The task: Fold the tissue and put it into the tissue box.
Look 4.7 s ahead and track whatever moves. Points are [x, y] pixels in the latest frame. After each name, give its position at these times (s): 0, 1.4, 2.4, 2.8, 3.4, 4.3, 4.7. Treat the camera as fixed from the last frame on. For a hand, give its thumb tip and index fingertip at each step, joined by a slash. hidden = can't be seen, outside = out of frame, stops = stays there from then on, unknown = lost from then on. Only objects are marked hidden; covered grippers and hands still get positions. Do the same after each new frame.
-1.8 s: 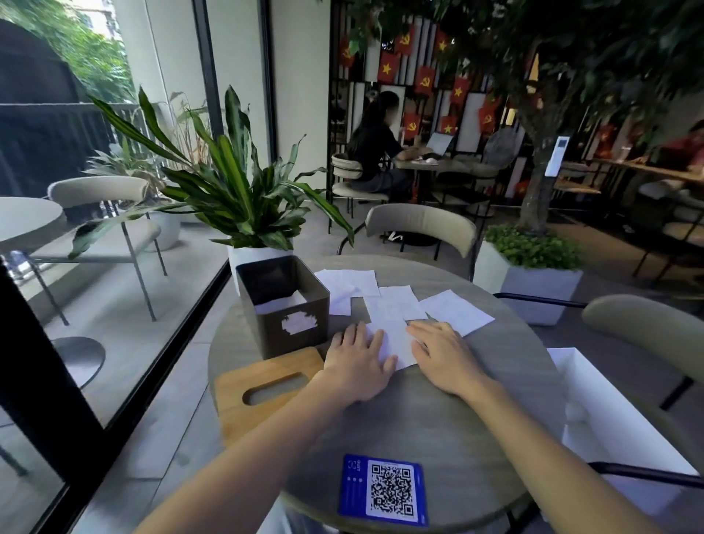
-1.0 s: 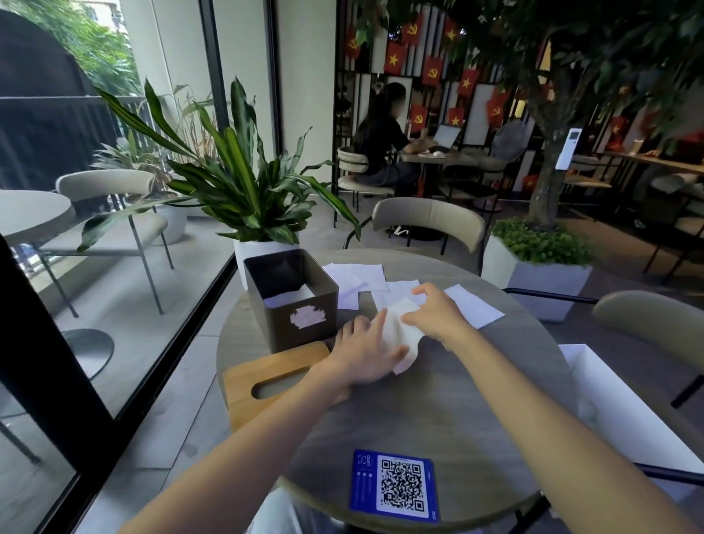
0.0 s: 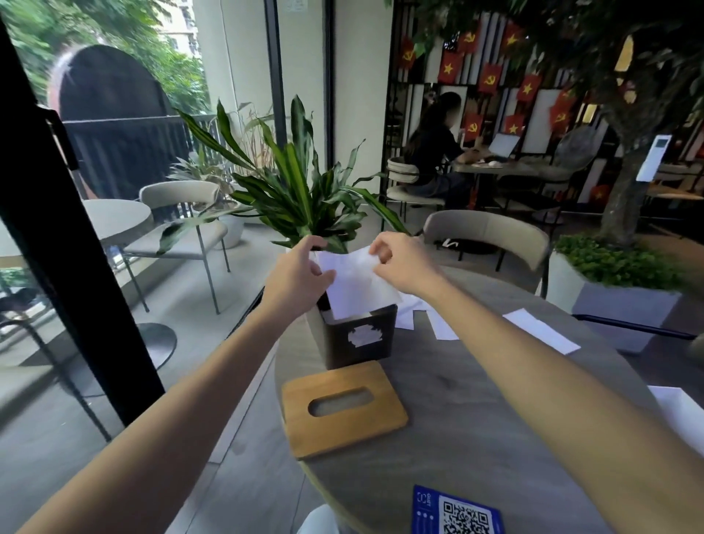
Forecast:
white tissue: [355, 283] [351, 313] stops
white tissue: [541, 331] [541, 331] [541, 331] [567, 343] [506, 328] [463, 333] [480, 326]
left hand: [333, 269]/[330, 250] [330, 310]/[326, 311] [388, 262]/[386, 267] [480, 334]/[475, 328] [480, 369]/[487, 336] [450, 331]/[449, 312] [467, 304]/[465, 295]
right hand: [381, 268]/[372, 260] [375, 299]/[372, 304] [400, 275]/[389, 283] [502, 339]/[502, 328] [498, 343]/[491, 349] [475, 309]/[478, 300] [499, 303]/[494, 291]

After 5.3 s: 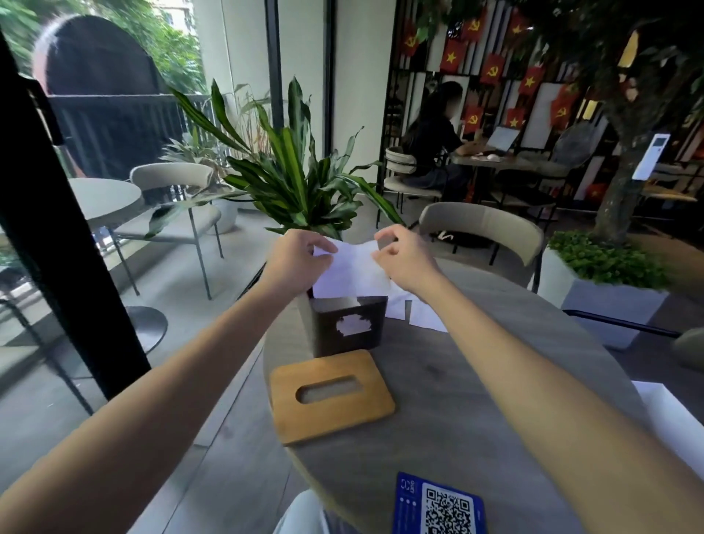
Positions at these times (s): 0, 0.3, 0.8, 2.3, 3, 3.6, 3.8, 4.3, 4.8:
white tissue: [352, 270] [340, 284] [339, 296] [339, 303] stops
white tissue: [426, 315] [426, 315] [426, 315] [426, 315] [458, 313] [469, 334] [456, 328] [461, 333] [462, 329]
left hand: [325, 254]/[333, 250] [311, 266]/[322, 270] [318, 288]/[319, 280] [380, 252]/[383, 254] [456, 350]/[453, 336] [452, 340]/[447, 326] [453, 341]/[442, 316] [458, 345]/[431, 314] [457, 346]/[431, 317]
right hand: [378, 252]/[376, 240] [368, 265]/[352, 251] [364, 277]/[350, 269] [384, 239]/[388, 250] [471, 327]/[460, 329] [476, 334]/[462, 317] [465, 338]/[454, 311] [478, 330]/[487, 326] [468, 330]/[477, 328]

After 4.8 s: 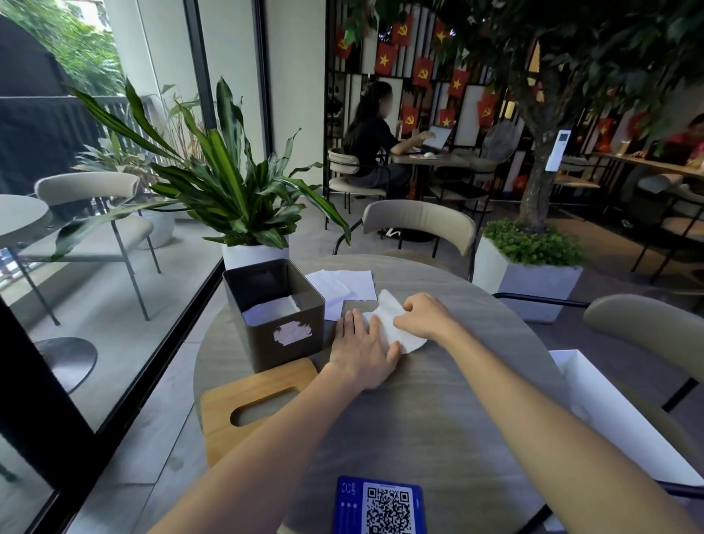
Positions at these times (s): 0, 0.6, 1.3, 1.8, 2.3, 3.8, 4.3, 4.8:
white tissue: [394, 324] [391, 261] [262, 280] [269, 300] [276, 309] stops
white tissue: [329, 287] [329, 287] hidden hidden hidden hidden [342, 290] [388, 293]
left hand: [396, 340]/[371, 314] [363, 262]/[369, 277] [239, 275]/[245, 276] [241, 284]/[246, 287] [253, 304]/[253, 299] [368, 283]/[367, 279] [368, 318]/[359, 290] [380, 326]/[388, 298]
right hand: [405, 323]/[412, 320] [399, 254]/[392, 247] [299, 267]/[291, 267] [302, 291]/[289, 295] [295, 288]/[281, 286] [381, 293]/[380, 301] [380, 307]/[366, 308] [402, 309]/[398, 318]

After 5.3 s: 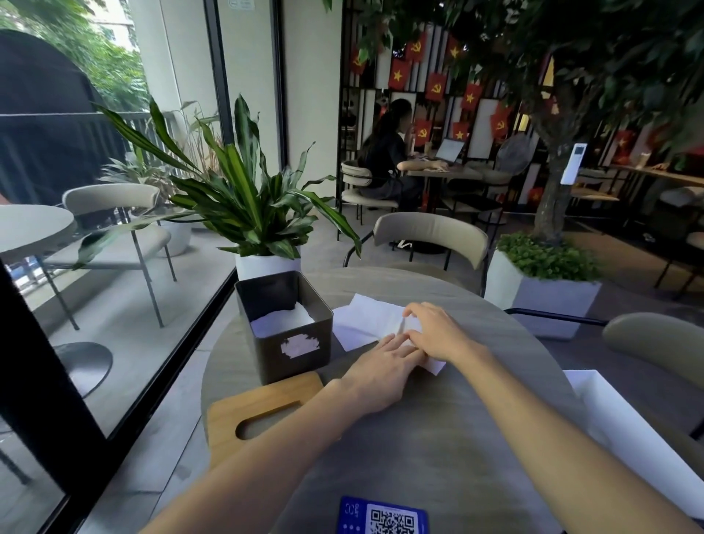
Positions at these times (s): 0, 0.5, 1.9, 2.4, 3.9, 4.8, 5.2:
white tissue: [421, 344] [429, 359] [433, 349] [384, 270] [292, 323] [282, 320] [282, 320]
left hand: [397, 369]/[423, 356] [408, 368]/[422, 357] [423, 383]/[425, 342] [359, 268]/[353, 242] [272, 318]/[277, 302] [289, 277]/[287, 281] [392, 313]/[394, 305]
right hand: [411, 333]/[405, 318] [423, 334]/[425, 322] [438, 326]/[445, 337] [405, 263]/[396, 262] [302, 294]/[295, 294] [306, 274]/[298, 277] [401, 316]/[399, 323]

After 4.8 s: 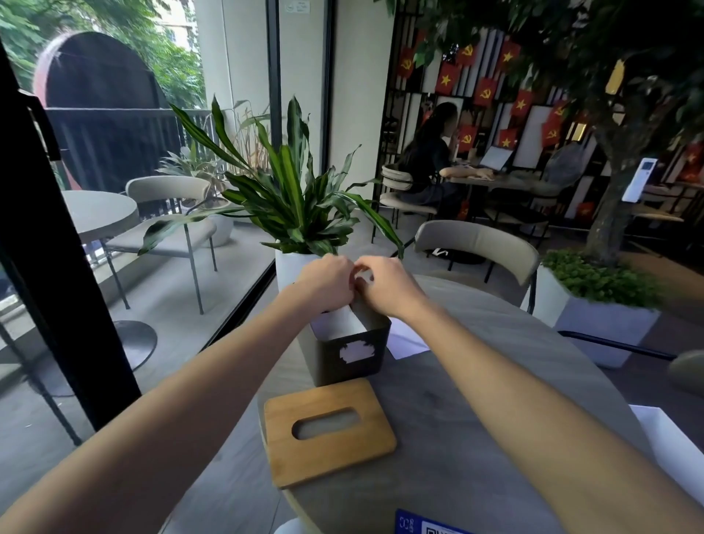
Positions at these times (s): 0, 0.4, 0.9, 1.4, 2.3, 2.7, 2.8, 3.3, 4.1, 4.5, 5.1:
white tissue: hidden hidden [424, 323] [491, 367] [474, 361] [472, 361] [472, 360] [474, 344] [363, 275] [338, 305] [344, 324]
left hand: [345, 281]/[342, 284] [448, 327]/[449, 319] [430, 363]/[422, 350] [456, 374]/[463, 357] [478, 375]/[463, 345] [479, 377]/[453, 342] [479, 377]/[452, 342] [472, 365]/[461, 341] [336, 267]/[324, 278] [317, 288]/[310, 273] [320, 304]/[324, 298]
right hand: [362, 280]/[353, 281] [454, 330]/[451, 337] [450, 345]/[451, 353] [547, 370]/[523, 379] [489, 354]/[478, 336] [493, 356]/[498, 339] [487, 346]/[498, 338] [481, 324]/[480, 305] [389, 269]/[395, 244] [366, 278]/[354, 273] [361, 304]/[349, 308]

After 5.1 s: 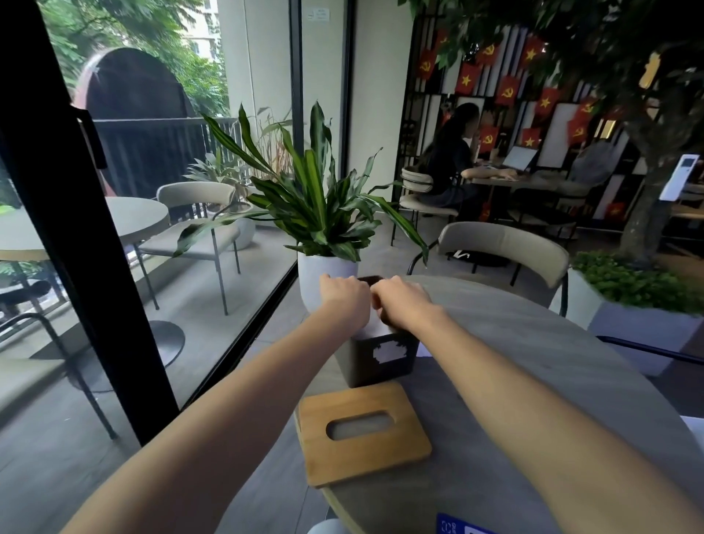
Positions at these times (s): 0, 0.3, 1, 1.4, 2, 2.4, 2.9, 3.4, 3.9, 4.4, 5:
white tissue: [424, 350] [424, 350] [424, 350] [424, 350] [487, 359] [475, 351] [474, 352] [484, 355] [513, 309] [449, 277] [369, 315]
left hand: [351, 305]/[355, 299] [355, 310]/[354, 308] [364, 308]/[364, 302] [445, 285]/[441, 292] [481, 367]/[476, 351] [484, 368]/[466, 338] [485, 368]/[462, 338] [492, 373]/[480, 346] [494, 314]/[470, 322] [426, 270]/[416, 249] [341, 297]/[348, 293]
right hand: [392, 306]/[380, 309] [392, 310]/[378, 311] [383, 293]/[371, 298] [455, 315]/[440, 326] [526, 368]/[506, 372] [494, 354]/[486, 337] [491, 350]/[489, 337] [499, 347]/[507, 346] [530, 302]/[535, 281] [488, 276]/[492, 256] [393, 303]/[383, 301]

